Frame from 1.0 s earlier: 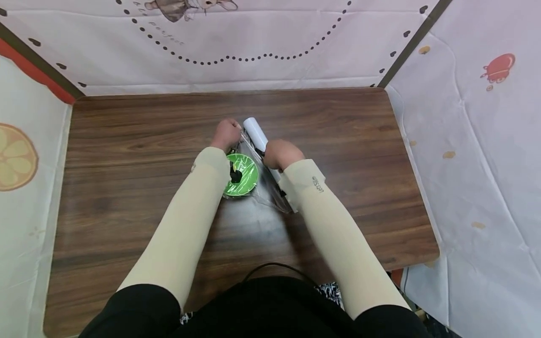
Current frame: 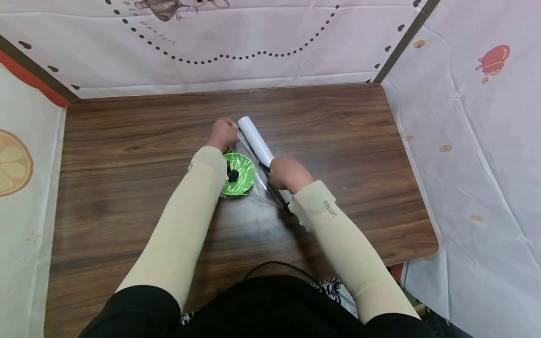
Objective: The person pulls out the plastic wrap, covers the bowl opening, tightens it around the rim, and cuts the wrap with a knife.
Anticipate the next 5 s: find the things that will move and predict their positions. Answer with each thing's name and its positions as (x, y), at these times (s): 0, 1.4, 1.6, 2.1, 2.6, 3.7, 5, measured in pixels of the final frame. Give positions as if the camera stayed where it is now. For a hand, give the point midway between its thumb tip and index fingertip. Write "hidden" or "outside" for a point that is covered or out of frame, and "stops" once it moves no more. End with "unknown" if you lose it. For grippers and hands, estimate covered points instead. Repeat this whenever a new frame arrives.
black and silver utility knife: (268, 172) (281, 190) (284, 193) (290, 203) (296, 211) (307, 229) (315, 217)
right hand: (267, 179) (280, 199) (282, 202) (289, 209) (293, 218) (302, 234) (307, 226)

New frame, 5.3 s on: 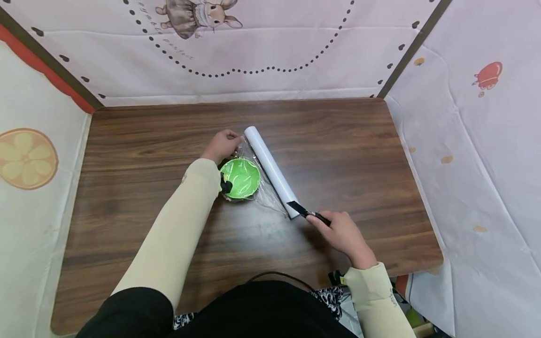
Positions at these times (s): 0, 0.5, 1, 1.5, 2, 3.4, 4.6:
black and silver utility knife: (312, 215) (306, 204) (302, 197) (304, 203) (307, 195) (316, 186) (315, 188)
left hand: (231, 138) (226, 150) (221, 161) (219, 165) (216, 168) stops
right hand: (301, 223) (297, 209) (292, 198) (293, 191) (298, 184) (308, 177) (310, 176)

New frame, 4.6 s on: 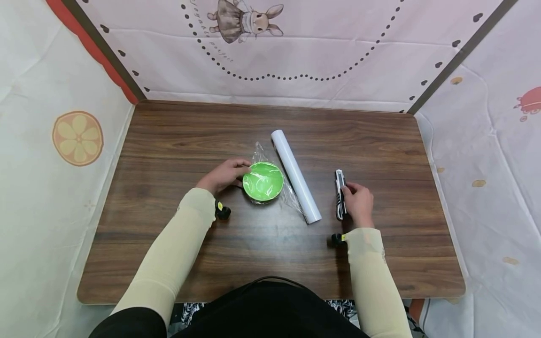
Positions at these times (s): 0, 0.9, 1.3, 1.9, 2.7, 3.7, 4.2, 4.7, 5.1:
white roll of plastic wrap: (296, 177) (296, 177) (294, 177) (299, 178) (315, 178) (324, 182) stops
left hand: (243, 169) (242, 169) (241, 169) (241, 170) (240, 172) (237, 176) (235, 182) (237, 191) (222, 184)
right hand: (334, 183) (297, 184) (289, 187) (293, 189) (309, 189) (317, 191) (320, 188) (295, 182) (280, 178)

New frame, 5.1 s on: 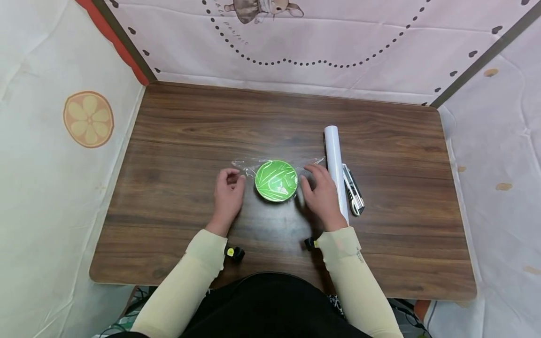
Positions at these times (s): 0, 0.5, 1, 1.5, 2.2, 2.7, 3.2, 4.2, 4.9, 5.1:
green bowl: (276, 181) (277, 180) (276, 182) (275, 182) (278, 183) (281, 179) (284, 179) (285, 182) (289, 180) (286, 176)
clear plastic wrap sheet: (276, 176) (277, 174) (276, 178) (275, 179) (278, 182) (281, 178) (284, 178) (285, 181) (289, 179) (286, 175)
left hand: (233, 174) (264, 163) (263, 163) (258, 165) (253, 166) (258, 160) (260, 164) (257, 167) (260, 170) (256, 166)
right hand: (293, 171) (274, 165) (270, 165) (272, 165) (280, 166) (290, 163) (294, 163) (294, 169) stops

